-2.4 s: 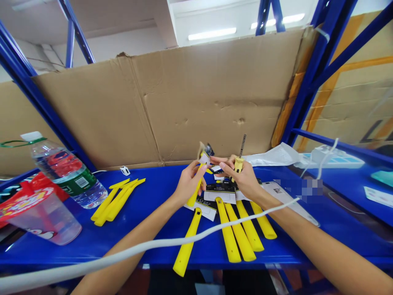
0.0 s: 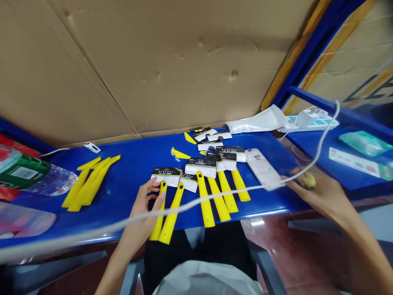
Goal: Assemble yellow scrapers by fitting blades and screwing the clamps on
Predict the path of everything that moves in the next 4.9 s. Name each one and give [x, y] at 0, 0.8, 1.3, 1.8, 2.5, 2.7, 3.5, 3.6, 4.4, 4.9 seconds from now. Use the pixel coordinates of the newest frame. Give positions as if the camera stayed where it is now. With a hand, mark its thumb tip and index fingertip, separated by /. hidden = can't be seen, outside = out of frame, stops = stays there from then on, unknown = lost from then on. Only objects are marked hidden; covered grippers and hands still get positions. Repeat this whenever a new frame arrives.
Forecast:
yellow and black screwdriver: [306, 179] hidden hidden [299, 182] [298, 180] [299, 180] [237, 93] [225, 87] [208, 107] [196, 105]
yellow scraper handle: [97, 180] [99, 179] [105, 174] [132, 162] [155, 144] [156, 145] [210, 104] [206, 103] [209, 127] [205, 123]
yellow clamp plate: [181, 154] [181, 154] [181, 154] [181, 154] [181, 154] [181, 154] [181, 154] [181, 154] [184, 154] [165, 123]
left hand: [162, 193]/[157, 179] [101, 181]/[98, 175] [105, 176]/[104, 169] [140, 147]/[142, 146] [158, 127]/[161, 123] [162, 131]/[165, 124] [205, 83]/[195, 93] [197, 79]/[193, 89] [185, 159]/[185, 154] [170, 128]/[172, 127]

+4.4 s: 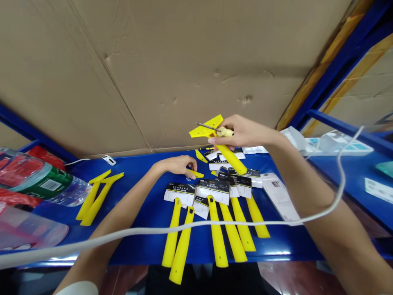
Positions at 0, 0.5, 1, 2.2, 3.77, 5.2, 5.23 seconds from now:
yellow and black screwdriver: [223, 132] [210, 128] [216, 114] [231, 113] [218, 119] [226, 115] [226, 114]
yellow scraper handle: [222, 148] [217, 143] [219, 134] [234, 133] [220, 141] [222, 138] [223, 138]
yellow clamp plate: [195, 174] [179, 144] [191, 134] [212, 132] [197, 138] [199, 132] [200, 132]
metal scraper blade: hidden hidden hidden [214, 163] [204, 117] [207, 114] [207, 114]
left hand: [196, 179]/[196, 173] [183, 149]/[184, 147] [191, 135]/[195, 135] [208, 162]/[205, 162] [198, 121]/[195, 124] unknown
right hand: [209, 144]/[216, 146] [199, 134]/[203, 142] [203, 116]/[199, 124] [214, 120]/[215, 128] [198, 122]/[207, 135] [206, 114]/[211, 127] [207, 113]/[210, 127]

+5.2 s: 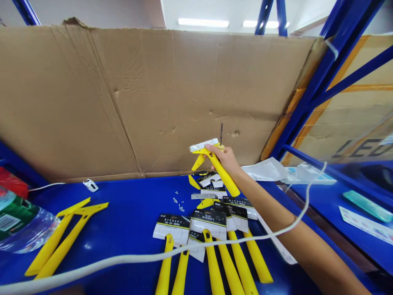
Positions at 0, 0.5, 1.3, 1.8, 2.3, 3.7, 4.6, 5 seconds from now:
yellow and black screwdriver: [221, 147] [219, 143] [222, 145] [216, 149] [214, 149] [217, 155] [223, 166] [218, 189]
yellow scraper handle: [219, 168] [223, 167] [222, 170] [221, 172] [222, 173] [217, 176] [223, 192] [223, 216]
yellow clamp plate: [198, 162] [202, 160] [198, 161] [191, 145] [196, 149] [202, 152] [205, 163] [201, 190]
metal scraper blade: [204, 145] [203, 143] [204, 144] [201, 150] [204, 149] [204, 144] [204, 158] [200, 186]
right hand: [204, 145]/[207, 156] [206, 142]/[205, 155] [202, 145]/[209, 159] [198, 153]/[207, 161] [197, 154]/[206, 163] [198, 157]/[205, 172] [203, 168]/[200, 174] [200, 192]/[197, 199]

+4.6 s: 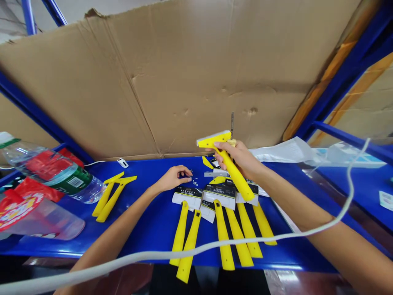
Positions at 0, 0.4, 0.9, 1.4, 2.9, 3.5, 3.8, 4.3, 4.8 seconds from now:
yellow and black screwdriver: [232, 142] [228, 165] [224, 169] [223, 169] [217, 178] [222, 171] [221, 173] stops
yellow scraper handle: [231, 166] [231, 188] [228, 192] [227, 193] [225, 202] [224, 195] [224, 195] [227, 199] [231, 201]
yellow clamp plate: [214, 140] [212, 166] [210, 170] [209, 170] [206, 178] [208, 171] [207, 173] [206, 176] [212, 175]
metal scraper blade: [213, 135] [211, 162] [209, 167] [208, 167] [204, 175] [207, 167] [206, 169] hidden hidden
left hand: [193, 179]/[192, 177] [197, 184]/[197, 183] [197, 183]/[198, 184] [197, 184]/[198, 186] [201, 185]/[198, 180] [194, 183]/[194, 182] [194, 182]/[194, 182] [206, 168]/[205, 171] [209, 175]/[215, 179]
right hand: [212, 144]/[210, 151] [210, 167]/[208, 174] [208, 171]/[207, 178] [207, 171]/[206, 178] [202, 182]/[210, 194] [206, 174]/[209, 182] [205, 175]/[204, 182] stops

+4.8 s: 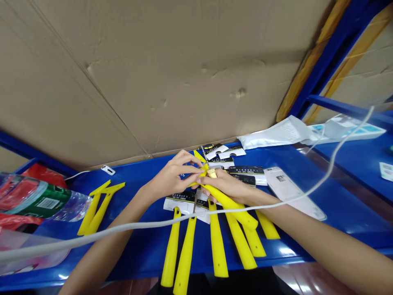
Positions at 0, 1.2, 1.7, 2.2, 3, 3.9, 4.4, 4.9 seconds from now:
yellow and black screwdriver: [211, 172] [221, 163] [215, 172] [201, 165] [190, 173] [183, 172] [182, 172] [186, 165]
yellow scraper handle: [225, 200] [213, 183] [200, 176] [151, 186] [146, 187] [163, 203] [162, 205] [159, 200]
yellow clamp plate: [202, 173] [207, 157] [203, 160] [159, 160] [155, 162] [179, 178] [181, 181] [171, 173]
metal scraper blade: hidden [207, 153] [182, 154] [159, 155] [156, 158] hidden hidden [171, 168]
left hand: [199, 174]/[206, 178] [217, 187]/[215, 161] [198, 181]/[209, 161] [160, 176]/[155, 162] [155, 184]/[151, 164] [177, 193]/[177, 178] [177, 198]/[179, 180] [169, 192]/[170, 174]
right hand: [194, 178]/[197, 185] [203, 165]/[210, 172] [195, 177]/[204, 182] [194, 173]/[193, 171] [187, 179]/[190, 181] [181, 173]/[179, 173] [181, 172]/[180, 174] [182, 178]/[184, 173]

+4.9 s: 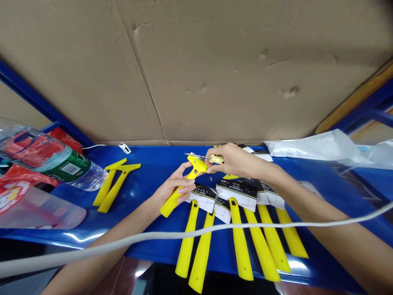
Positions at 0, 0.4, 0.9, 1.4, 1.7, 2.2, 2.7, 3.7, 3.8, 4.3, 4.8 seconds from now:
yellow and black screwdriver: [214, 159] [215, 159] [216, 160] [219, 153] [222, 141] [221, 147] [221, 150] [217, 149] stops
left hand: [195, 183]/[194, 164] [196, 185]/[197, 166] [195, 187]/[198, 166] [193, 181]/[194, 163] [189, 174]/[187, 161] [194, 178]/[191, 163] [197, 180]/[191, 165] [194, 178]/[190, 164] stops
right hand: [207, 171]/[210, 167] [208, 174]/[212, 169] [206, 178]/[215, 169] [209, 169]/[212, 163] [219, 147]/[214, 140] [217, 151]/[213, 149] [214, 152]/[214, 154] [211, 155]/[209, 150] [210, 154]/[210, 150] [210, 155]/[209, 148] [208, 155]/[207, 147]

